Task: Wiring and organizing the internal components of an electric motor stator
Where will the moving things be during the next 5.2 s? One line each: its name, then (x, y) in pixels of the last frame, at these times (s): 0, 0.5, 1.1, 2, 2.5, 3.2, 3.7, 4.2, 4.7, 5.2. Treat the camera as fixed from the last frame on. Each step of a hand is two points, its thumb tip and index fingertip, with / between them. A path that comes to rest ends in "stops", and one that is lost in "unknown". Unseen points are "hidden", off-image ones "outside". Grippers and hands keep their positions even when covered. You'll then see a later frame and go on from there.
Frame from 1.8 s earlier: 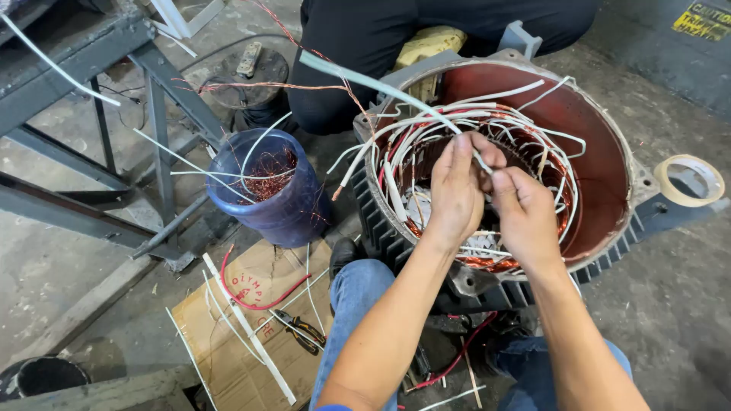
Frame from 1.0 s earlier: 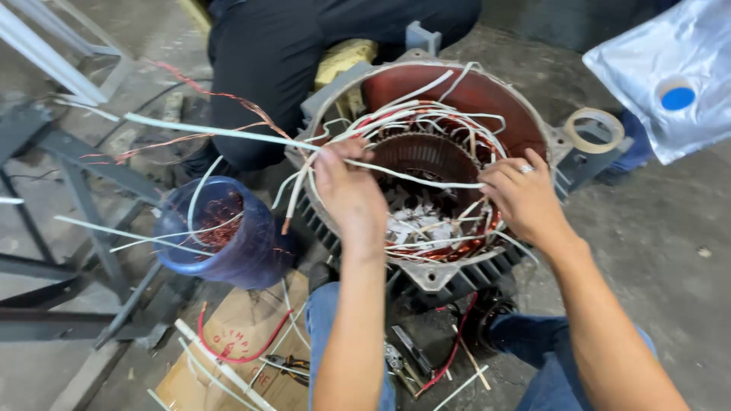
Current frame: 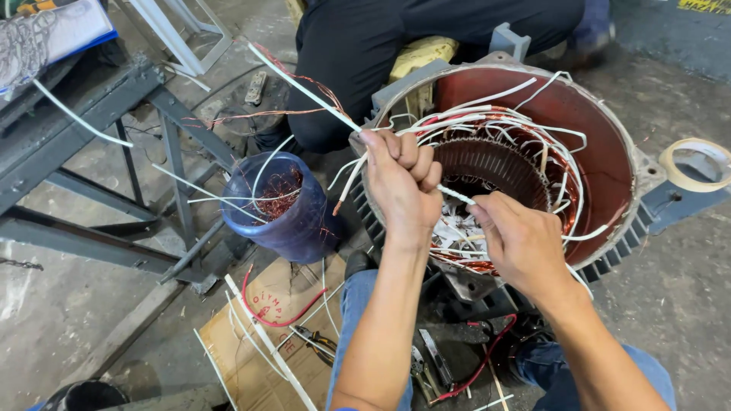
long white sleeved lead wire: (452, 194) (474, 194) (466, 177) (449, 198) (484, 200) (478, 179) (477, 176) (446, 193) (471, 200) (471, 178)
left hand: (357, 130)/(392, 157) (409, 139)/(437, 166) (414, 134)/(445, 154) (342, 136)/(378, 154) (404, 137)/(432, 167) (425, 139)/(456, 161) (411, 140)/(447, 154) (346, 133)/(378, 145) (413, 135)/(438, 162) (456, 143)/(482, 171)
right hand: (473, 206)/(470, 211) (485, 198)/(481, 204) (490, 194)/(501, 199) (482, 218)/(482, 213) (494, 211)/(492, 218) (492, 191)/(492, 204) (613, 209)/(587, 180) (475, 216)/(472, 206) (480, 206)/(477, 215) (482, 186)/(482, 195)

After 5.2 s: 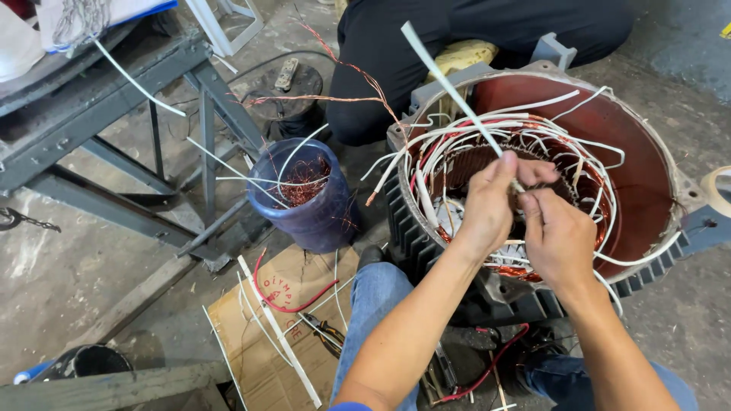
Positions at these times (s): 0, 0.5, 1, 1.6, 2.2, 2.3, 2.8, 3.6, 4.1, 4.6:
long white sleeved lead wire: (517, 186) (517, 181) (483, 197) (507, 201) (514, 188) (507, 183) (488, 153) (487, 203) (500, 205) (525, 213)
left hand: (509, 150)/(532, 180) (452, 136)/(469, 160) (390, 129)/(419, 140) (440, 134)/(467, 164) (475, 141)/(496, 173) (452, 137)/(476, 167) (415, 124)/(443, 141) (406, 123)/(437, 153) (412, 121)/(443, 159) (487, 138)/(511, 172)
right hand: (527, 195)/(524, 205) (609, 211)/(609, 212) (518, 223)/(513, 210) (519, 213)/(516, 217) (533, 203)/(536, 211) (542, 200)/(548, 206) (645, 173)/(653, 176) (506, 228)/(499, 199) (517, 228)/(513, 209) (528, 214)/(528, 223)

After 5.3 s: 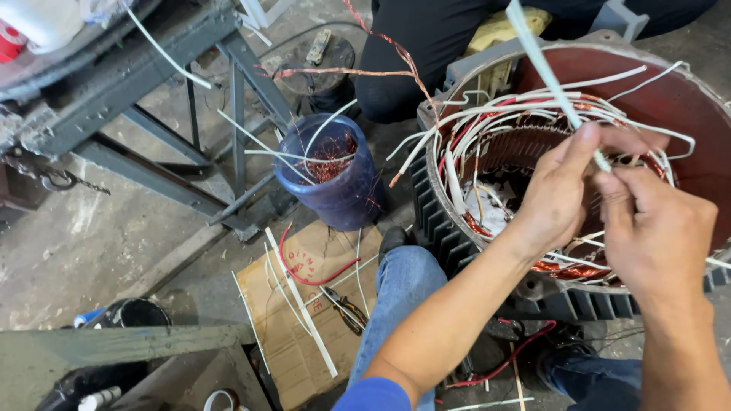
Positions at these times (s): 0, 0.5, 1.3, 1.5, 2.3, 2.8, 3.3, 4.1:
long white sleeved lead wire: (601, 161) (590, 165) (547, 173) (548, 196) (592, 178) (578, 170) (610, 163) (569, 205)
left hand: (592, 125)/(640, 151) (504, 105)/(541, 136) (482, 90)/(506, 92) (468, 89)/(492, 139) (573, 137)/(602, 147) (517, 105)/(544, 143) (575, 118)/(614, 122) (488, 113)/(517, 156)
right hand: (602, 175)/(601, 183) (658, 185)/(658, 188) (585, 207)/(580, 199) (570, 220)/(565, 213) (603, 191)/(596, 185) (625, 199)/(629, 202) (676, 198)/(662, 171) (588, 216)/(586, 223)

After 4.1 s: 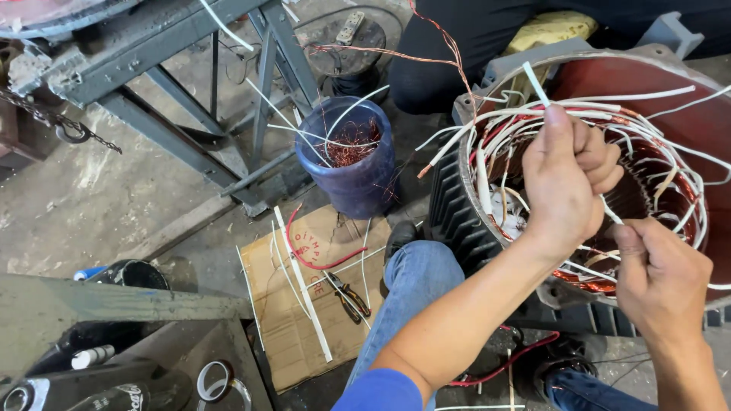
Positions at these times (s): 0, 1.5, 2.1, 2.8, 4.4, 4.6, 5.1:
long white sleeved lead wire: (611, 213) (659, 176) (595, 213) (613, 205) (673, 177) (596, 172) (595, 199)
left hand: (550, 106)/(573, 155) (626, 111)/(671, 119) (536, 88)/(567, 133) (583, 111)/(602, 151) (660, 119)/(704, 125) (573, 85)/(616, 80) (537, 84)/(563, 135)

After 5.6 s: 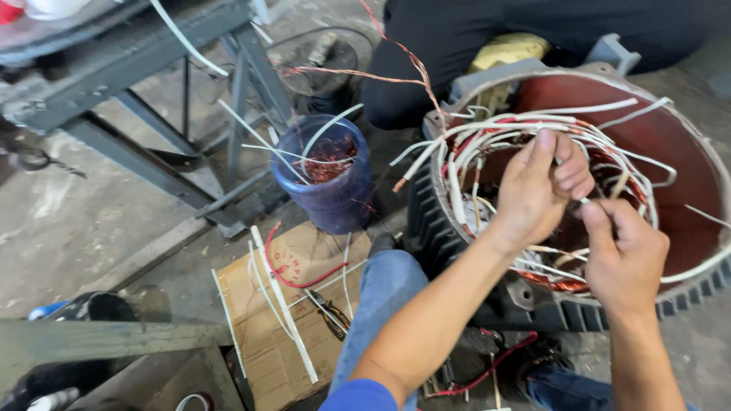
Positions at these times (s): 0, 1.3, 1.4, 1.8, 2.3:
long white sleeved lead wire: (584, 201) (567, 163) (563, 167) (528, 164) (530, 201)
left hand: (548, 134)/(565, 164) (474, 119)/(497, 136) (461, 119)/(482, 131) (493, 112)/(513, 99) (484, 116)/(513, 137)
right hand: (589, 209)/(584, 214) (663, 186)/(665, 183) (673, 196)/(664, 178) (536, 191)/(530, 182) (539, 212)/(529, 223)

